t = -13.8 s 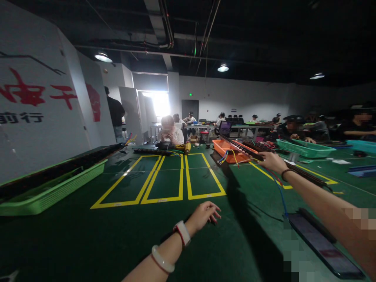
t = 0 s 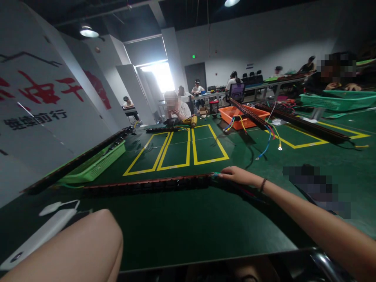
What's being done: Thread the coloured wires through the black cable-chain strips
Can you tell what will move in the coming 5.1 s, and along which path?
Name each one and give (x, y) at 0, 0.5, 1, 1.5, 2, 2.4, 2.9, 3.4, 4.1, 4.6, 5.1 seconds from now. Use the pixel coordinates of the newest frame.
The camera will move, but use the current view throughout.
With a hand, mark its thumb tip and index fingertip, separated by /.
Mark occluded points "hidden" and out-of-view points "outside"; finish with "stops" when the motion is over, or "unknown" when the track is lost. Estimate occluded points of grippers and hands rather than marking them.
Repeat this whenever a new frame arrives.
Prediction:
black cable-chain strip with coloured wires: (153, 186) (155, 179) (155, 179) (148, 185) (144, 186) (143, 187) (143, 187) (143, 186) (143, 185) (149, 185) (150, 185)
right hand: (218, 175)/(220, 178) (220, 177)/(224, 181) (222, 175)/(225, 181) (222, 182)/(230, 188) (220, 182)/(236, 183) (221, 185)/(236, 183) (218, 186)/(226, 183) (218, 185)/(225, 180) (229, 186)/(229, 180) (232, 186)/(233, 182) (232, 184)/(234, 185)

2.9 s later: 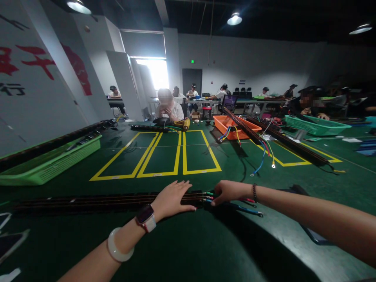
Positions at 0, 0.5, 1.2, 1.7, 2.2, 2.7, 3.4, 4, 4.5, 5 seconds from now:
black cable-chain strip with coloured wires: (116, 203) (116, 202) (117, 200) (125, 201) (127, 202) (125, 199) (111, 197) stops
left hand: (197, 210)/(193, 185) (197, 210)/(195, 184) (196, 208)/(193, 182) (271, 246)/(272, 261) (240, 204)/(253, 218) (220, 190)/(233, 198) (209, 193)/(217, 193) (208, 193)/(212, 194) (209, 193)/(214, 196) (207, 189)/(217, 193)
right hand: (212, 206)/(220, 202) (212, 204)/(220, 198) (224, 206)/(224, 199) (227, 207)/(227, 200) (229, 204)/(230, 205) (218, 195)/(224, 200) (207, 196)/(214, 197) (210, 205)/(207, 199) (221, 203)/(222, 203) (218, 195)/(223, 195)

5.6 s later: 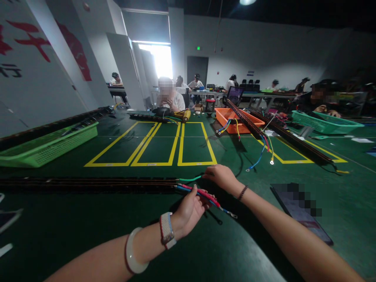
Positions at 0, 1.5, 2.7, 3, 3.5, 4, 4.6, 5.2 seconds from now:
left hand: (197, 186)/(205, 190) (197, 185)/(207, 191) (198, 184)/(210, 190) (214, 194)/(216, 221) (218, 199)/(217, 217) (217, 198)/(217, 215) (215, 197)/(220, 216) (201, 192)/(204, 191)
right hand: (203, 176)/(207, 176) (203, 184)/(214, 185) (217, 196)/(211, 192) (215, 196)/(208, 195) (206, 185)/(206, 180) (197, 193)/(198, 186) (199, 195)/(205, 194) (201, 190)/(203, 192)

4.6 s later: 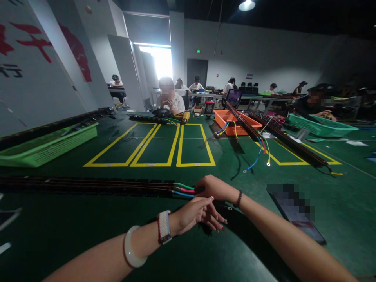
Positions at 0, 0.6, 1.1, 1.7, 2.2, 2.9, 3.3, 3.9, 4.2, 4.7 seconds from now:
black cable-chain strip with coloured wires: (92, 186) (97, 184) (96, 185) (94, 185) (96, 184) (100, 183) (94, 184) stops
left hand: (212, 197)/(216, 215) (198, 192)/(202, 192) (193, 184)/(197, 184) (195, 184)/(202, 186) (195, 183)/(202, 184) (195, 183)/(205, 187) (194, 184)/(204, 188) (196, 186)/(203, 192) (196, 186)/(203, 191) (197, 184)/(208, 189)
right hand: (197, 195)/(202, 195) (198, 191)/(200, 192) (195, 195)/(194, 190) (207, 193)/(209, 190) (210, 180)/(208, 180) (207, 182)/(208, 182) (207, 192)/(213, 192) (205, 186)/(214, 188) (204, 183)/(215, 186) (216, 197)/(210, 191)

